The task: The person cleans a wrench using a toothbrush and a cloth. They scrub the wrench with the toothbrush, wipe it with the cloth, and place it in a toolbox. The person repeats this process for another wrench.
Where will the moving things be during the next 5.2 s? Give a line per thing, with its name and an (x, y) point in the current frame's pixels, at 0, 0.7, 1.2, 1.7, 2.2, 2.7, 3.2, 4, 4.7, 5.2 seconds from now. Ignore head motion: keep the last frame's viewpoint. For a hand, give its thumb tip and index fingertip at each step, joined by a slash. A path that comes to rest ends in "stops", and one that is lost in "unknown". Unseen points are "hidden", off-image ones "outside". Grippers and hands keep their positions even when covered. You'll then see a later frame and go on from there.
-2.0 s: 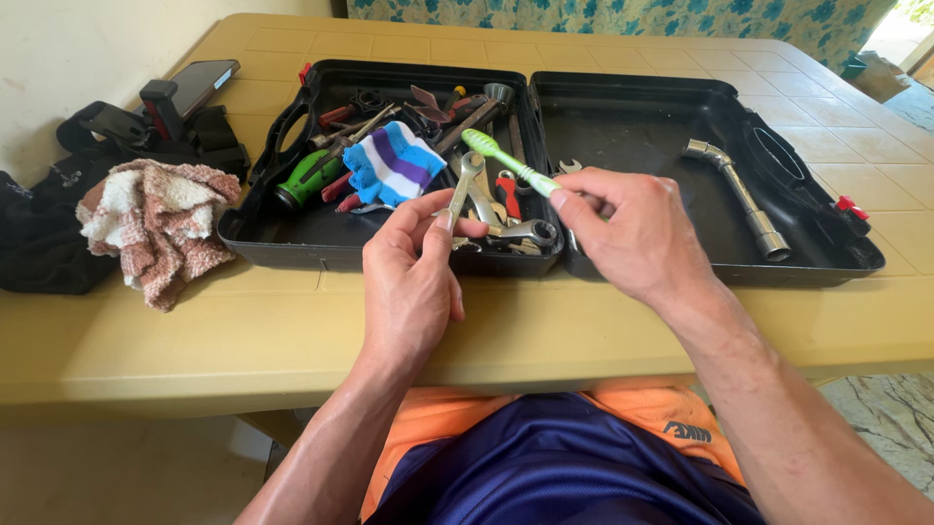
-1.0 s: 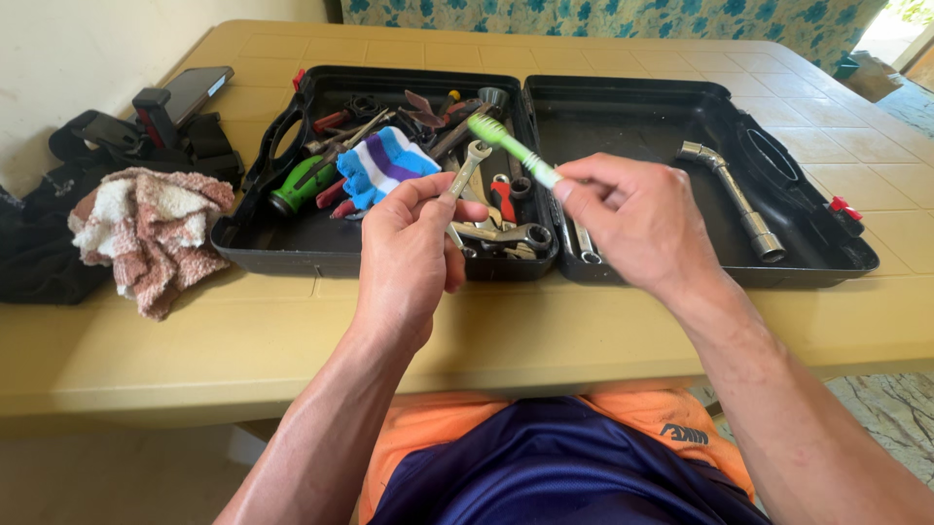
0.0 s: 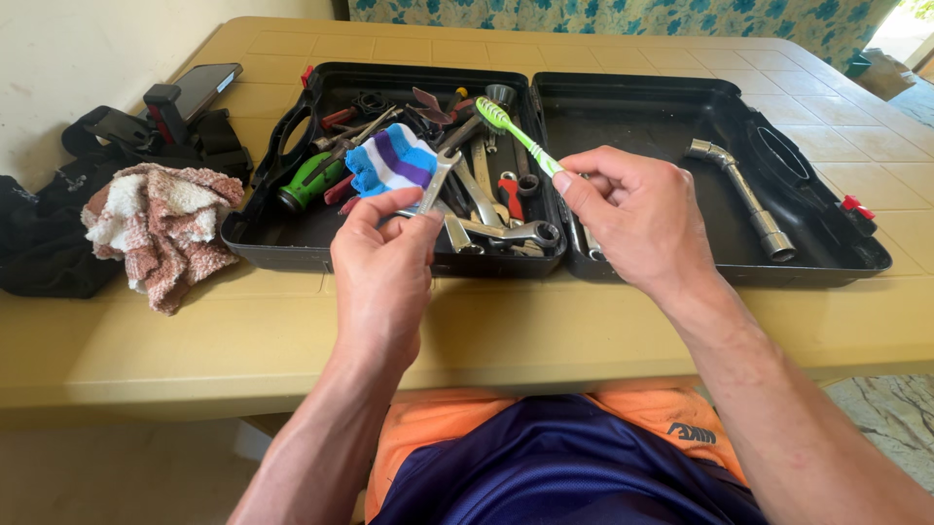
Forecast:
silver combination wrench: (426, 203) (436, 211) (434, 212) (402, 223) (416, 201) (450, 222) (445, 222) (425, 212) stops
green and white toothbrush: (539, 153) (505, 180) (512, 195) (541, 163) (507, 157) (544, 135) (503, 207) (498, 227) (513, 213) (542, 171)
left hand: (435, 215)/(418, 198) (425, 210)/(451, 227) (424, 210)/(451, 229) (397, 204)/(418, 209) (417, 197)/(418, 200) (388, 196)/(423, 213) (429, 235)/(458, 241) (406, 226)/(437, 233) (402, 227)/(440, 242) (402, 230)/(437, 244)
right hand: (560, 181)/(558, 170) (534, 205)/(528, 185) (533, 218)/(530, 204) (560, 188)/(556, 191) (499, 215)/(489, 218) (532, 182)/(524, 202) (541, 220)/(515, 208) (520, 236)/(511, 218) (538, 228)/(531, 213) (571, 190)/(565, 183)

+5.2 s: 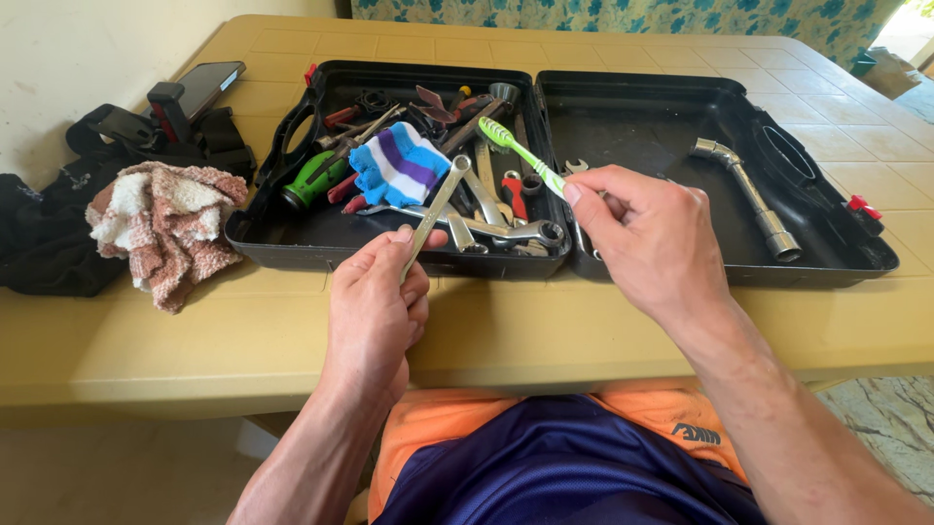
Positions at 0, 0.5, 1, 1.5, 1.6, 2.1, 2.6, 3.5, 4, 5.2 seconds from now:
silver combination wrench: (430, 217) (438, 214) (429, 197) (439, 221) (438, 221) (440, 224) (444, 223) (445, 228) (442, 219) (441, 221)
green and white toothbrush: (544, 172) (547, 185) (502, 243) (529, 210) (528, 207) (530, 227) (533, 226) (539, 217) (529, 215) (526, 215)
left hand: (405, 232)/(439, 245) (408, 235)/(444, 245) (423, 234)/(426, 236) (428, 247)/(434, 248) stops
right hand: (574, 191)/(568, 184) (576, 201)/(574, 201) (526, 254)/(519, 241) (553, 230)/(555, 227) (556, 229)/(552, 225) (558, 245)/(556, 239) (559, 243)/(559, 235) (563, 234)/(569, 229) (557, 235)/(558, 234) (553, 235)/(556, 233)

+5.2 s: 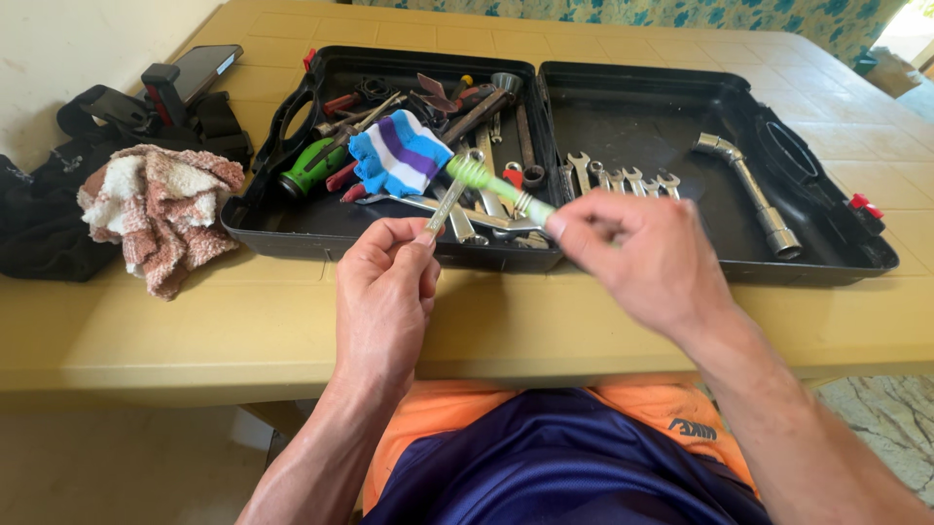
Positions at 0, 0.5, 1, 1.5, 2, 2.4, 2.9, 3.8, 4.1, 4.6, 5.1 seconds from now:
silver combination wrench: (442, 210) (439, 192) (438, 208) (441, 205) (424, 210) (387, 201) (370, 210) (368, 204) (367, 203) (424, 229) (440, 225)
green and white toothbrush: (528, 206) (506, 240) (519, 230) (521, 238) (541, 159) (497, 181) hidden hidden hidden (467, 157) (467, 157)
blue, white and purple striped cloth: (397, 153) (397, 153) (397, 153) (397, 153) (397, 153) (397, 153) (387, 160) (397, 139) (403, 127) (453, 199) (543, 170)
left hand: (425, 234)/(435, 239) (414, 235)/(434, 218) (422, 238)/(439, 220) (425, 233)/(441, 214) (408, 230)/(425, 226) (374, 214)/(388, 217) (357, 226)/(367, 232) (347, 229)/(360, 233) (347, 230)/(356, 234) (415, 224)/(428, 233) (417, 234)/(433, 244)
right hand: (555, 226)/(559, 224) (530, 254)/(532, 250) (544, 244)/(549, 246) (547, 254)/(550, 252) (561, 180)/(566, 185) (507, 189)/(510, 183) (409, 165)/(410, 124) (410, 144)/(407, 121) (413, 136)/(414, 109) (458, 212)/(436, 164) (535, 164)/(541, 135)

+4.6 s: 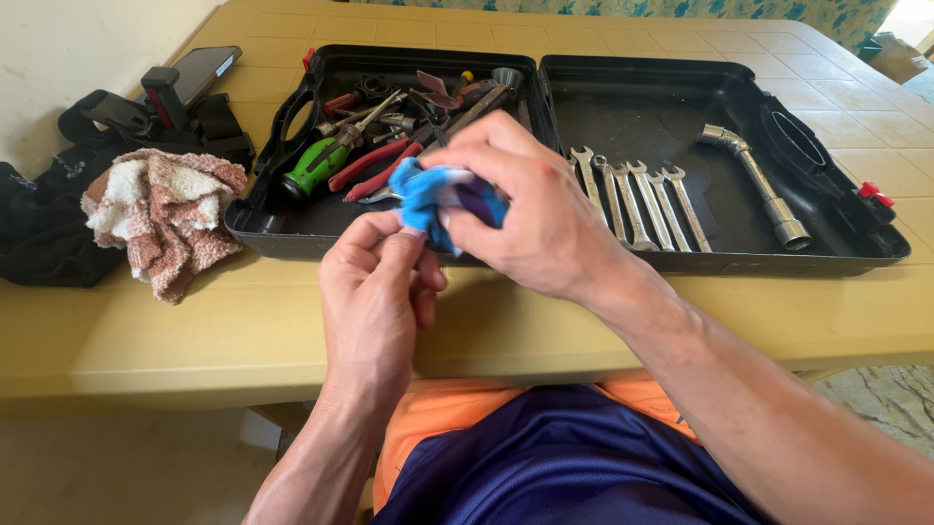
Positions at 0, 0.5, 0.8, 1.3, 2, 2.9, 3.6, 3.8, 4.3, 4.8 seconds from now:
silver combination wrench: (419, 230) (435, 226) (431, 240) (444, 230) (398, 198) (452, 226) (430, 222) (437, 235) (436, 243) (424, 256)
blue, white and purple striped cloth: (445, 201) (537, 170) (454, 234) (546, 172) (486, 217) (509, 185) (490, 173) (460, 209) (455, 217) (441, 223)
left hand: (410, 225)/(424, 234) (412, 236)/(429, 245) (427, 237)/(442, 250) (421, 238)/(436, 250) (422, 202)/(440, 215) (438, 237)/(476, 229) (417, 237)/(455, 231) (427, 238)/(461, 242) (425, 238)/(458, 250) (415, 238)/(432, 274)
right hand: (453, 212)/(430, 165) (530, 163)/(536, 132) (465, 246)/(448, 205) (542, 166)/(527, 128) (455, 227)/(451, 203) (504, 191)/(494, 150) (492, 170)/(489, 142) (461, 222)/(446, 183) (465, 222)/(443, 187) (449, 234)/(433, 194)

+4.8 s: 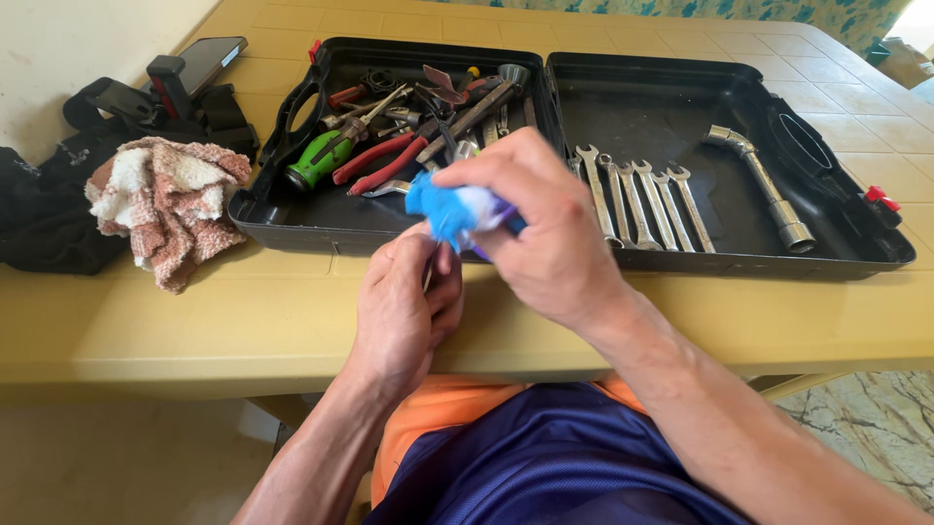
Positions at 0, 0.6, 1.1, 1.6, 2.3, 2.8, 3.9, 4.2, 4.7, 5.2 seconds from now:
silver combination wrench: (435, 248) (438, 230) (439, 223) (434, 205) (413, 212) (443, 210) (457, 222) (457, 235) (410, 208) (399, 187)
blue, white and purple striped cloth: (458, 213) (467, 196) (515, 204) (521, 200) (458, 220) (525, 194) (512, 164) (490, 217) (546, 198) (512, 222)
left hand: (426, 229)/(442, 266) (421, 225)/(439, 264) (437, 235)/(465, 233) (434, 228)/(465, 229) (428, 209)/(445, 224) (438, 226)/(464, 242) (442, 236)/(480, 246) (444, 235)/(466, 260) (415, 216)/(445, 217) (421, 195)/(427, 174)
right hand: (461, 226)/(447, 185) (459, 211)/(448, 170) (514, 188)/(512, 170) (529, 159)/(497, 162) (523, 272)/(469, 173) (521, 179)/(541, 144) (491, 167)/(489, 138) (465, 234)/(465, 198) (522, 183)/(520, 172) (481, 213)/(474, 199)

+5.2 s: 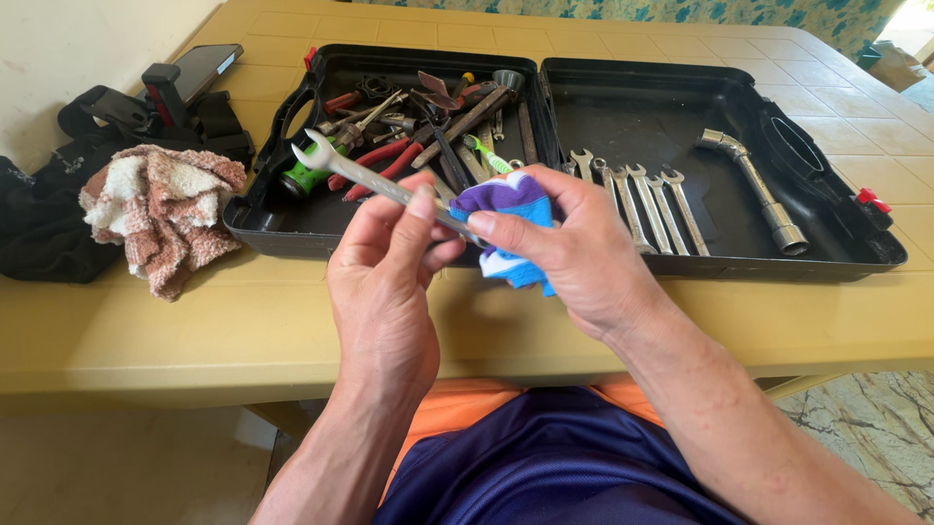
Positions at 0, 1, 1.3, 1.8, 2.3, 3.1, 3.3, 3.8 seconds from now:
silver combination wrench: (397, 193) (461, 235) (458, 235) (457, 232) (456, 232) (457, 230) stops
blue, white and purple striped cloth: (509, 226) (497, 229) (504, 223) (508, 219) (503, 221) (517, 208) (483, 252) (553, 215)
left hand: (418, 200)/(425, 179) (438, 243)/(472, 248) (434, 246)/(469, 248) (437, 249)/(473, 244) (435, 248)/(469, 244) (432, 248)/(470, 246) (432, 249)/(462, 254) (432, 243)/(463, 240)
right hand: (479, 218)/(472, 203) (488, 240)/(472, 207) (492, 236)/(480, 201) (490, 225)/(481, 193) (492, 229)/(479, 194) (507, 224)/(490, 183) (473, 262)/(453, 233) (528, 198)/(526, 182)

